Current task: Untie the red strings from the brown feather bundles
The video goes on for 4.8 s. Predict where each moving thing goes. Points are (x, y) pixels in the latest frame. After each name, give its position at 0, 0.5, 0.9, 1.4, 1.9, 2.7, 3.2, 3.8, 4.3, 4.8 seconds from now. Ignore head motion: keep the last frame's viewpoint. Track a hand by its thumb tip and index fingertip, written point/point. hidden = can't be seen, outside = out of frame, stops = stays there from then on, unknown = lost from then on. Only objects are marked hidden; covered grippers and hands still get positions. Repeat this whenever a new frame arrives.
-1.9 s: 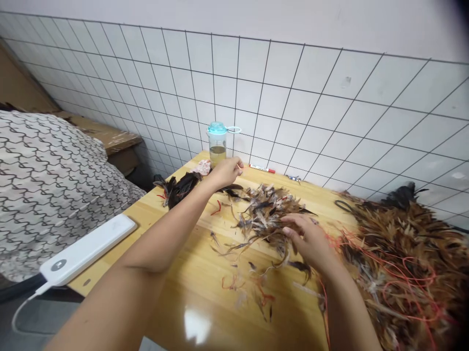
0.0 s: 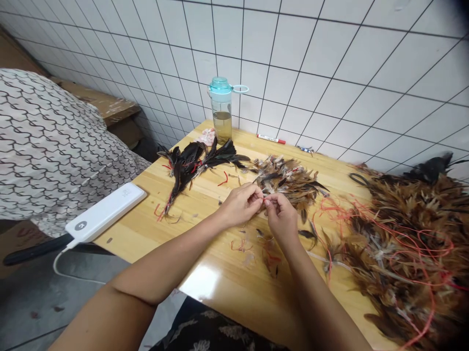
short red string piece: (262, 199) (262, 199) (262, 202) (262, 199) (261, 199) (213, 176) hidden hidden hidden hidden
short red string piece: hidden hidden hidden hidden hidden hidden hidden hidden (290, 143) (269, 177)
left hand: (261, 199)/(260, 202) (256, 200)/(257, 199) (255, 202)/(259, 200) (258, 198)/(260, 196) (256, 199)/(259, 197) (214, 179)/(215, 176) (240, 168)/(242, 169) (277, 162)/(273, 163) (278, 145)/(270, 147) (263, 168)/(253, 171)
right hand: (267, 201)/(264, 202) (268, 202)/(266, 204) (269, 205)/(266, 208) (266, 203)/(266, 199) (263, 204)/(263, 207) (251, 216)/(248, 218) (247, 222)/(243, 221) (248, 222)/(244, 222) (249, 221)/(244, 220) (254, 211)/(251, 206)

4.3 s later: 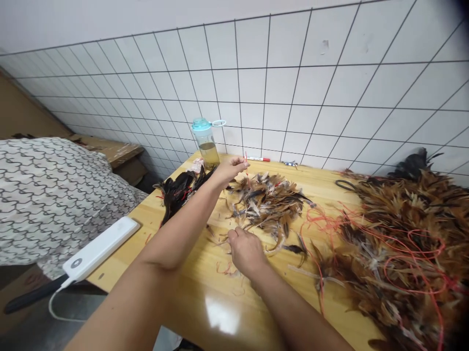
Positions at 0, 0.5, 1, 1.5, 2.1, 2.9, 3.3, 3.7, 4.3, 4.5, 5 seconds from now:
short red string piece: (245, 164) (226, 194) (234, 208) (228, 207) (214, 211) (195, 216) stops
left hand: (250, 165)/(246, 167) (234, 187)/(229, 191) (239, 208)/(235, 211) (228, 201)/(226, 203) (222, 185)/(223, 186) (239, 194)/(234, 199) (246, 213)/(243, 217) (249, 219)/(247, 216) (243, 210)/(236, 217) (243, 212)/(237, 217) (241, 209)/(234, 214)
right hand: (235, 241)/(231, 241) (238, 229)/(236, 225) (238, 226)/(238, 222) (241, 225)/(238, 226) (231, 238)/(231, 240) (244, 222)/(242, 219) (245, 220)/(243, 219) (250, 219)/(249, 221) (241, 222)/(242, 222) (240, 224)/(240, 231) (241, 224)/(243, 215)

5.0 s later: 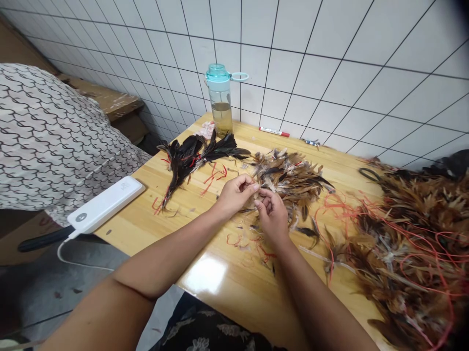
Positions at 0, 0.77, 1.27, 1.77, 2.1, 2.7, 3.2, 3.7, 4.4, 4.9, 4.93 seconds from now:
small bunch of brown feathers: (259, 191) (268, 195) (268, 194) (264, 194) (263, 197) (271, 193) (279, 190) (267, 196) stops
left hand: (261, 186)/(252, 191) (259, 198)/(257, 200) (254, 202)/(254, 206) (257, 197)/(257, 201) (260, 198)/(260, 201) (261, 209)/(260, 209) (261, 208)/(259, 211) (262, 200)/(259, 202) (259, 191)/(259, 190) (264, 199)/(260, 202) (264, 199)/(260, 202)
right hand: (257, 201)/(259, 192) (274, 192)/(268, 197) (270, 196)/(265, 201) (264, 199)/(262, 205) (259, 202)/(260, 208) unknown

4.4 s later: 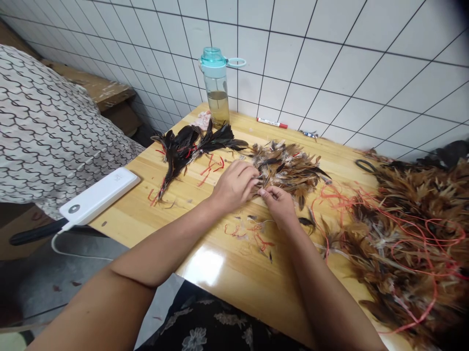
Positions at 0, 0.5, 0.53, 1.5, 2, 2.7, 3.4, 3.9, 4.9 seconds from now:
small bunch of brown feathers: (265, 186) (264, 188) (264, 188) (270, 197) (335, 226) (317, 214) (300, 214) (301, 216) (304, 220)
left hand: (257, 181)/(257, 180) (262, 189)/(258, 193) (262, 189)/(258, 192) (270, 202)/(262, 200) (273, 214)/(275, 213) (295, 204)/(297, 206) (293, 213)/(298, 207) (293, 211)/(298, 203) (288, 222)/(289, 222)
right hand: (260, 190)/(263, 198) (263, 192)/(260, 197) (263, 192)/(259, 197) (262, 206)/(265, 208) (324, 229)/(323, 227) (315, 221)/(310, 219) (297, 220)/(293, 219) (301, 222)/(298, 225) (306, 227)/(299, 229)

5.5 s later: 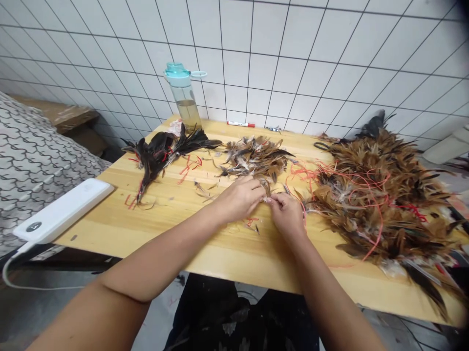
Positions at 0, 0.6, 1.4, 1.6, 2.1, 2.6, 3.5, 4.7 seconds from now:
small bunch of brown feathers: (267, 193) (276, 190) (288, 186) (281, 188) (270, 186) (272, 188) (290, 182) (282, 191)
left hand: (264, 197)/(262, 200) (263, 190)/(263, 190) (266, 186)/(264, 189) (272, 189)/(267, 191) (264, 188)/(262, 190) (267, 191)/(265, 193) (259, 187)/(262, 186) (272, 193)/(272, 198)
right hand: (269, 198)/(266, 204) (273, 197)/(272, 204) (285, 197)/(283, 204) (279, 197)/(279, 206) (268, 194)/(268, 200) (271, 194)/(271, 200) (284, 189)/(284, 197) (280, 196)/(279, 204)

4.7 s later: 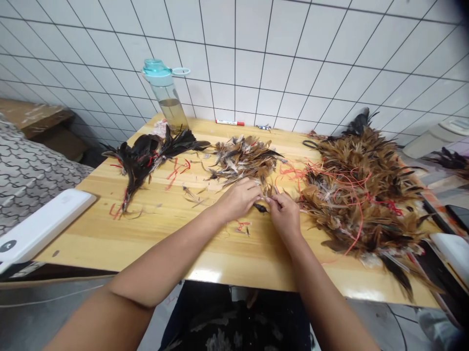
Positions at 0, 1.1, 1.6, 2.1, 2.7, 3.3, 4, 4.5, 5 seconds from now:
small bunch of brown feathers: (270, 193) (278, 188) (271, 193) (270, 192) (282, 187) (276, 190) (275, 191) (270, 196) (269, 202)
single dark feather: (261, 208) (260, 189) (264, 192) (264, 192) (279, 189) (272, 192) (270, 192) (262, 195) (263, 197)
left hand: (260, 196)/(260, 200) (252, 188)/(254, 190) (263, 196)/(259, 195) (264, 197)/(261, 196) (256, 183)/(256, 184) (253, 196)/(260, 197) (258, 203)/(258, 202) (260, 203)/(259, 205) (261, 205)/(260, 203)
right hand: (268, 198)/(267, 206) (270, 197)/(273, 205) (265, 199)/(267, 207) (263, 200)/(265, 207) (275, 194)/(274, 201) (271, 198)/(271, 206) (269, 198)/(271, 207) (266, 201)/(267, 210) (258, 207)/(264, 214)

